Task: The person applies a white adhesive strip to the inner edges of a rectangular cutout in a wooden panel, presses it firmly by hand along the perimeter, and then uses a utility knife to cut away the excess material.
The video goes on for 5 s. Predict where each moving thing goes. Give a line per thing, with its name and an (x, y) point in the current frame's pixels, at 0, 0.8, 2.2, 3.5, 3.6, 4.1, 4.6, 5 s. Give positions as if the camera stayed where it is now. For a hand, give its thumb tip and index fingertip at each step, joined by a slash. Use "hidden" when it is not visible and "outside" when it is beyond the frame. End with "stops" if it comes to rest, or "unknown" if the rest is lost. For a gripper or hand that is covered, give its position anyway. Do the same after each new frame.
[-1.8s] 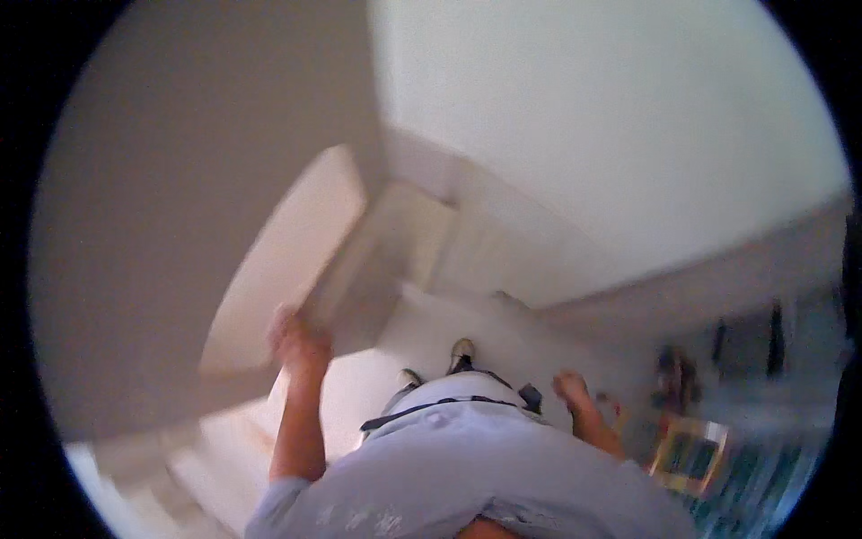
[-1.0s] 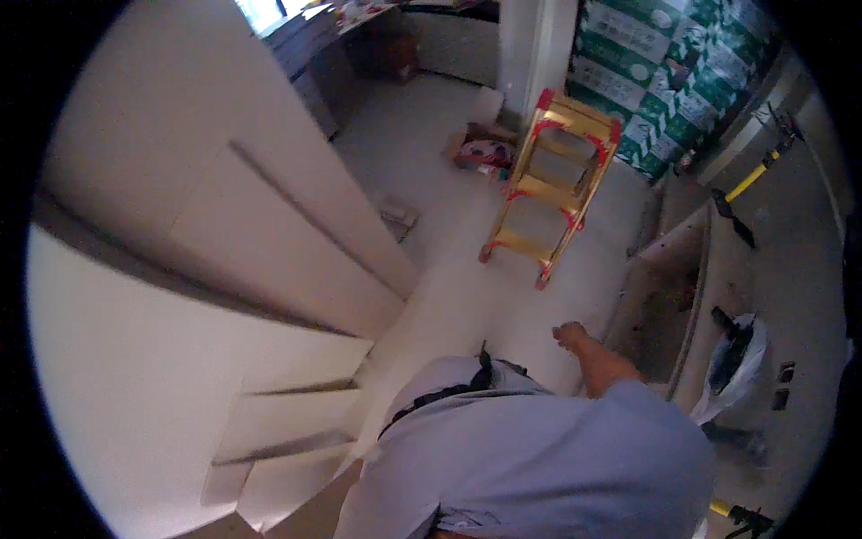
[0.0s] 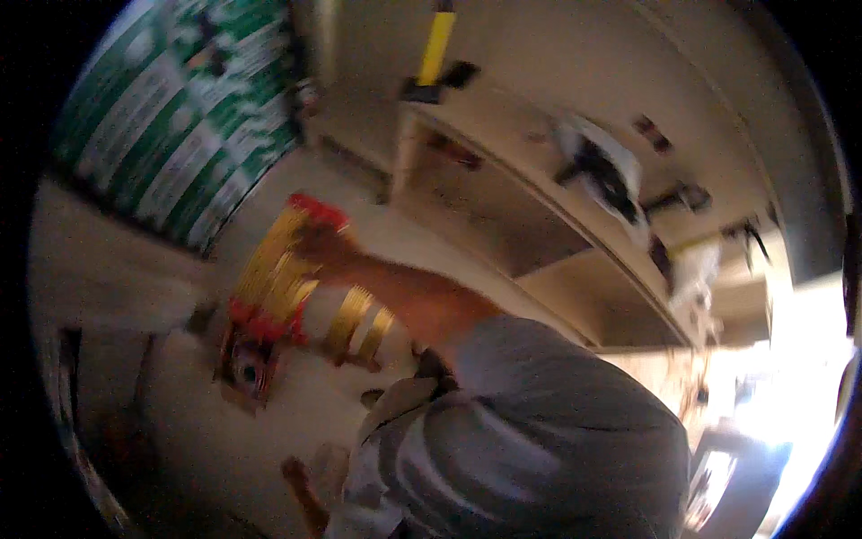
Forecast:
yellow stepladder with red joints: (310, 286) (334, 275) (317, 277) hidden hidden hidden hidden hidden
white adhesive edge strip: hidden (271, 382) (335, 396) (662, 483) (676, 479) (700, 458) (697, 463) (678, 486)
red backing film ribbon: hidden hidden (342, 395) (654, 476) (666, 473) (688, 449) (689, 457) (673, 476)
left hand: (293, 438)/(292, 433) (293, 399)/(294, 398) (385, 407)/(378, 405) (676, 476)/(677, 481) (689, 472)/(691, 476) (699, 449)/(694, 452) (695, 457)/(696, 457) (687, 457)/(688, 458)
right hand: (302, 282)/(293, 257) (314, 191)/(315, 167) (306, 222)/(296, 207) (645, 482)/(637, 482) (658, 480)/(653, 478) (694, 462)/(691, 463) (692, 467)/(687, 463) (674, 483)/(671, 478)

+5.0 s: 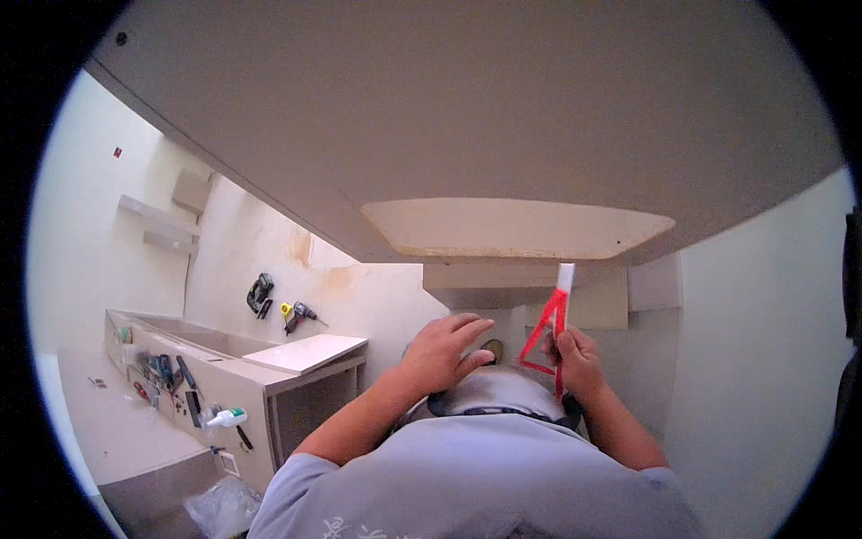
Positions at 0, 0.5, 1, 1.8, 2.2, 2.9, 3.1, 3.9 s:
white adhesive edge strip: (563, 290) (542, 304) (574, 302) (593, 330) (582, 343) (547, 304) (521, 292) (421, 238)
red backing film ribbon: (537, 334) (529, 328) (562, 337) (556, 342) (574, 345) (570, 352) (550, 337) (466, 294)
left hand: (485, 352)/(486, 326) (466, 323)/(467, 303) (519, 372)/(539, 349) (440, 308)/(435, 274) (452, 291)/(452, 242) (501, 313)/(508, 296) (495, 298)/(488, 283) (376, 251)/(302, 239)
right hand: (559, 334)/(542, 330) (539, 337)/(534, 314) (566, 337)/(561, 329) (577, 360)/(575, 348) (572, 366)/(575, 346) (555, 327)/(559, 298) (540, 314)/(539, 286) (445, 258)/(435, 236)

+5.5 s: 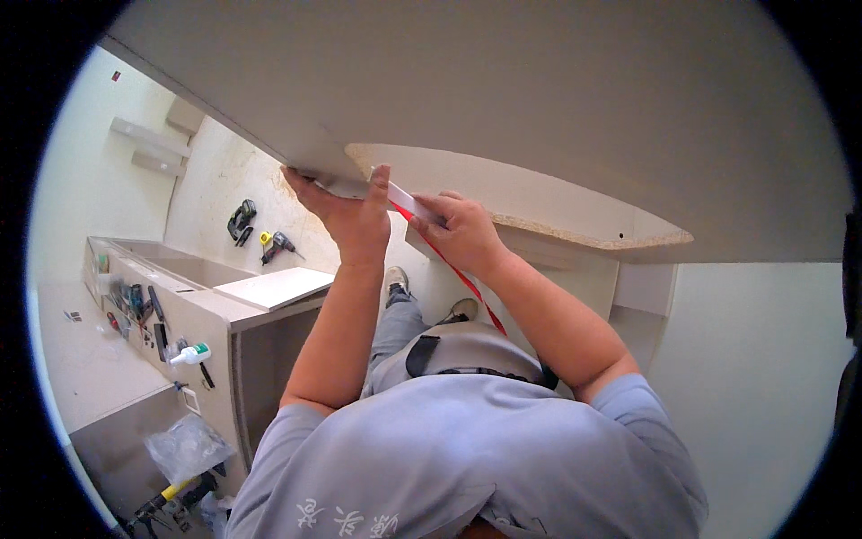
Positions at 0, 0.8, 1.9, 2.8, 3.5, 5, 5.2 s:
white adhesive edge strip: (408, 202) (423, 235) (433, 233) (434, 248) (444, 245) (505, 211) (502, 210)
red backing film ribbon: (461, 278) (477, 295) (477, 247) (490, 304) (479, 312) (566, 273) (563, 273)
right hand: (416, 222)/(415, 197) (401, 204)/(391, 195) (499, 266)/(499, 254) (525, 339)/(531, 322) (502, 311)/(502, 310) (601, 245)/(594, 252) (594, 244)/(585, 252)

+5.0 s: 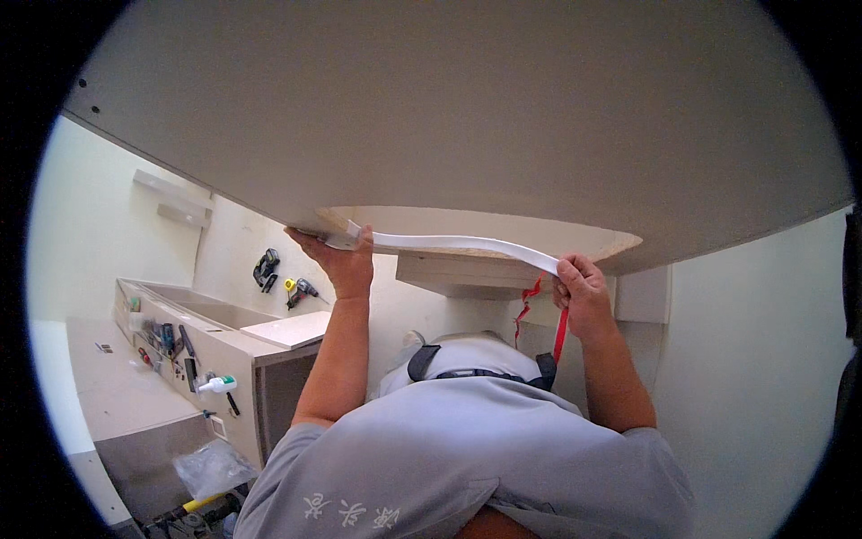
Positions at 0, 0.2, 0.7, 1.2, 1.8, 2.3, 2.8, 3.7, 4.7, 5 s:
white adhesive edge strip: (465, 243) (463, 242) (456, 246) (454, 249) (455, 244) (447, 242) (459, 243) (464, 245) (475, 248) (478, 247)
red backing film ribbon: (531, 292) (528, 292) (517, 290) (509, 290) (510, 289) (509, 291) (513, 290) stops
left hand: (366, 231)/(289, 231) (369, 230)/(290, 231) (379, 237)/(304, 233) (381, 240)/(307, 236) (389, 243)/(312, 235) (402, 294)/(360, 266) (402, 275)/(404, 237) (419, 284)/(433, 243) (441, 281)/(462, 245) (448, 277)/(466, 242)
right hand: (561, 261)/(557, 269) (554, 261)/(548, 270) (539, 258)/(537, 269) (536, 259)/(533, 271) (533, 253)/(534, 264) (537, 255)/(537, 265) (536, 257)/(534, 268) (531, 253)/(532, 263) stops

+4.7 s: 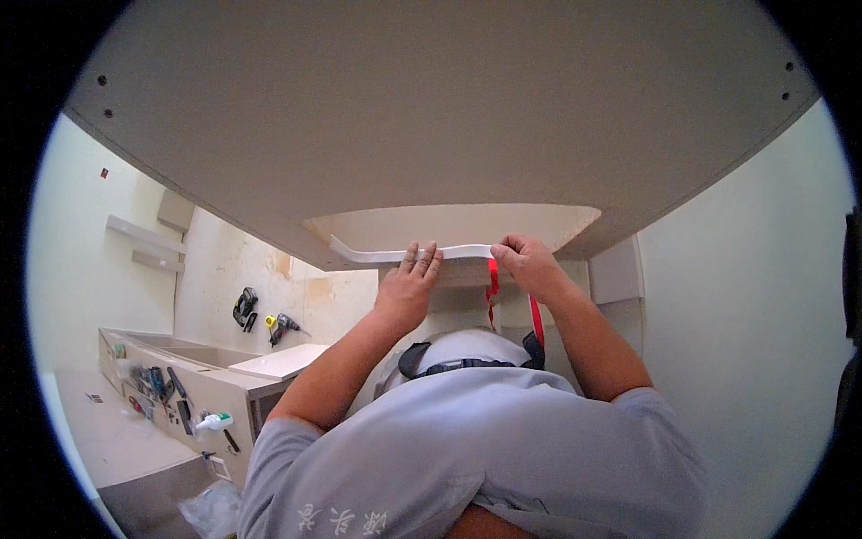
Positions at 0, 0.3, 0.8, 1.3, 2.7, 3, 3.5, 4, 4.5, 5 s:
white adhesive edge strip: (447, 252) (450, 251) (457, 250) (466, 249) (483, 254) (481, 253) (503, 249) stops
red backing film ribbon: (493, 283) (495, 286) (497, 288) (501, 288) (519, 302) (516, 302) (525, 372) (467, 374) (455, 311) (478, 304)
left hand: (419, 289)/(435, 252) (426, 284)/(438, 249) (435, 281)/(449, 244) (443, 282)/(464, 249) (460, 283)/(478, 248) (455, 281)/(473, 248) (460, 275)/(479, 244) (467, 272)/(488, 247) (469, 275)/(492, 247) (464, 279)/(490, 245)
right hand: (496, 249)/(498, 258) (497, 247)/(499, 257) (497, 248)/(500, 255) (495, 239)/(493, 252) (504, 283)/(493, 290) (488, 291)/(480, 300) (525, 298)/(536, 300) (539, 278)/(543, 270) (460, 336)/(476, 343) (502, 280)/(511, 282)

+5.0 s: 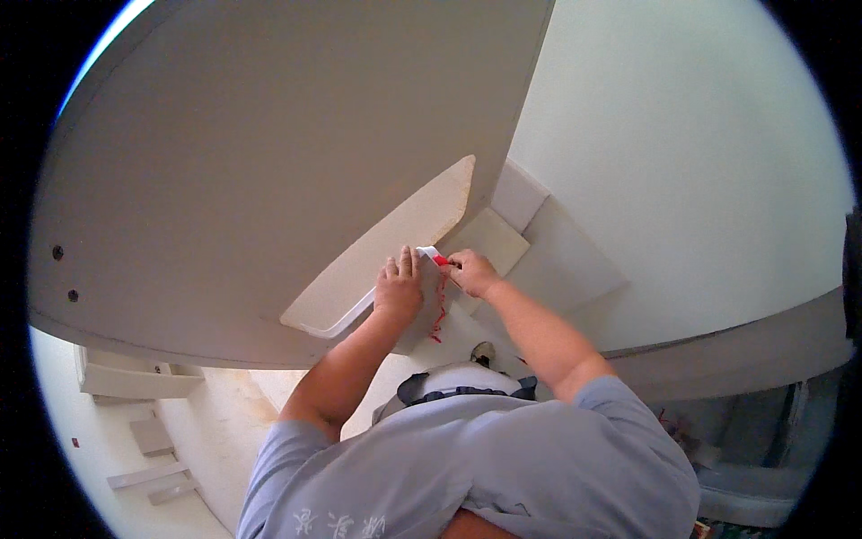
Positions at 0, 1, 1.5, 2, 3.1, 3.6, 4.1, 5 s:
white adhesive edge strip: (426, 252) (437, 263) (428, 258) (424, 272) (459, 204) (427, 230) (388, 248) (379, 259)
red backing film ribbon: (443, 286) (566, 407) (546, 357) (546, 357) (546, 357) (546, 357) (546, 357) hidden
left hand: (415, 293)/(413, 251) (416, 298)/(412, 254) (408, 292)/(406, 251) (410, 298)/(406, 255) (425, 300)/(414, 252) (429, 299)/(413, 251) (432, 311)/(416, 268) (438, 289)/(413, 250)
right hand: (443, 269)/(450, 266) (614, 481)/(621, 475) (482, 349)/(492, 311) (493, 371)/(500, 372) (538, 299)/(543, 293) (510, 312)/(510, 296) (495, 303)/(507, 299) (454, 328)/(463, 321)

